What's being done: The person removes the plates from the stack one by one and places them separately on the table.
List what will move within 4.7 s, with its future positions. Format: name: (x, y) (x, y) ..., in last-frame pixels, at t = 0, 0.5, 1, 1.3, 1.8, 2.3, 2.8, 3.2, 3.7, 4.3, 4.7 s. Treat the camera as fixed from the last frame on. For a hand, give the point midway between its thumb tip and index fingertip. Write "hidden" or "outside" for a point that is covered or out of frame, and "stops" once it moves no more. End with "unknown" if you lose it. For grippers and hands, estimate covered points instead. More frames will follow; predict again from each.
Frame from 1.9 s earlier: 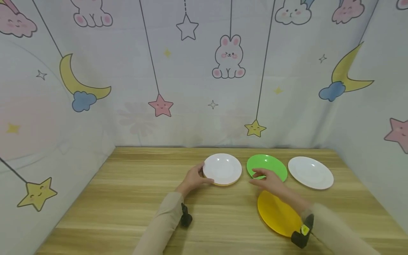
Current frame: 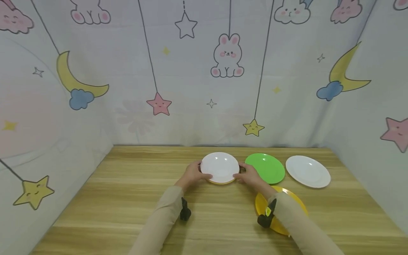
white plate: (220, 167) (219, 167) (217, 167) (216, 168) (214, 169) (210, 167) (196, 161) (187, 161) (178, 164) (174, 168) (177, 169)
left hand: (205, 168) (202, 167) (199, 167) (197, 166) (195, 165) (191, 159) (177, 156) (169, 157) (160, 160) (155, 164) (159, 167)

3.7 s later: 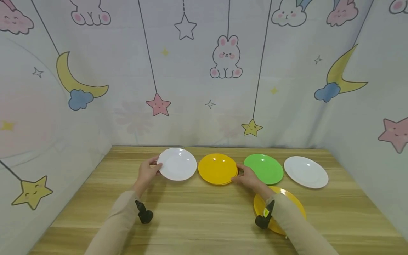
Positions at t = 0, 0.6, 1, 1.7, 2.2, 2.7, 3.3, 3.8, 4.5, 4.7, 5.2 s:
left hand: (159, 160) (154, 164) (158, 167) (158, 170) (156, 169) (169, 159) (192, 160) (196, 163) (199, 166) stops

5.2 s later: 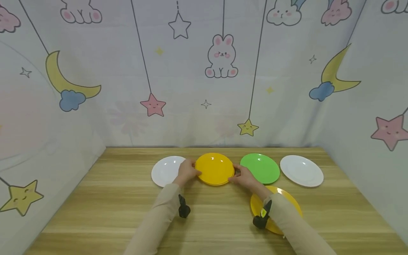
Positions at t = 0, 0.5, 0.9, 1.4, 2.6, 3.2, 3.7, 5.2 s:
yellow plate: (214, 169) (215, 167) (214, 166) (210, 163) (180, 158) (161, 159) (150, 163) (130, 170)
left hand: (196, 168) (196, 165) (196, 164) (192, 160) (161, 156) (142, 159) (130, 163) (112, 176)

